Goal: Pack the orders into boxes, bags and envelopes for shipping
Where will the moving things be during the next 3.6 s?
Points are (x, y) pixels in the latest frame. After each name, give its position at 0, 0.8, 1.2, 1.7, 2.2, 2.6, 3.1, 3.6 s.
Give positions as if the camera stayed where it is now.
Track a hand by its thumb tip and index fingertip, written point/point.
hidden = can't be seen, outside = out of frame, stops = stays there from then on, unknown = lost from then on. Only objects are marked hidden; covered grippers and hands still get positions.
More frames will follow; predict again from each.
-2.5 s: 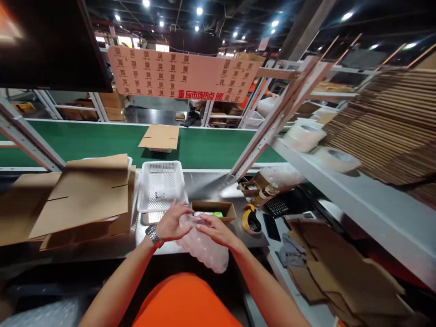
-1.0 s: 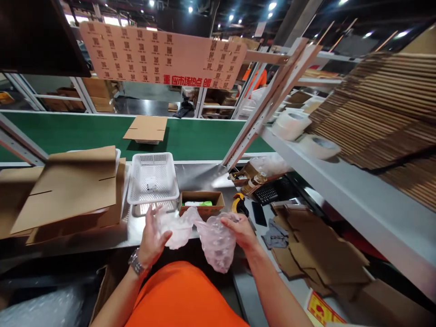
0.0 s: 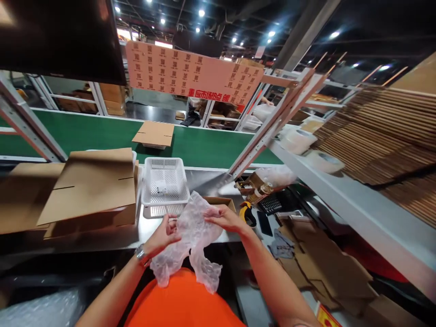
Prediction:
clear bubble wrap sheet: (191, 236) (189, 232) (220, 193) (236, 178) (242, 188) (225, 198) (225, 202) (222, 196)
left hand: (184, 238)/(180, 218) (198, 226)/(197, 217) (200, 201)/(200, 201) (231, 196)/(220, 173) (241, 187)/(240, 180) (235, 179)/(229, 182) (232, 184)/(229, 190) (230, 188)/(232, 195)
right hand: (203, 220)/(204, 220) (205, 223)/(204, 201) (237, 199)/(237, 192) (245, 188)/(240, 187) unknown

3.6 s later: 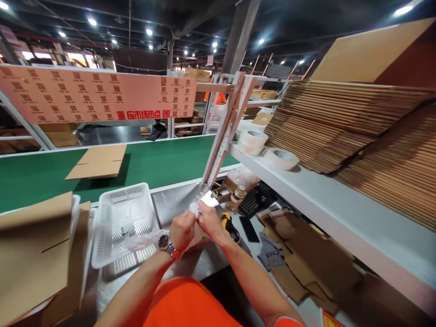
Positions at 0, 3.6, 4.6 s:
clear bubble wrap sheet: (184, 232) (192, 238) (177, 249)
small brown cardboard box: (198, 238) (198, 238) (188, 232)
left hand: (191, 218)/(195, 226) (184, 246)/(192, 240) (183, 252)/(170, 241)

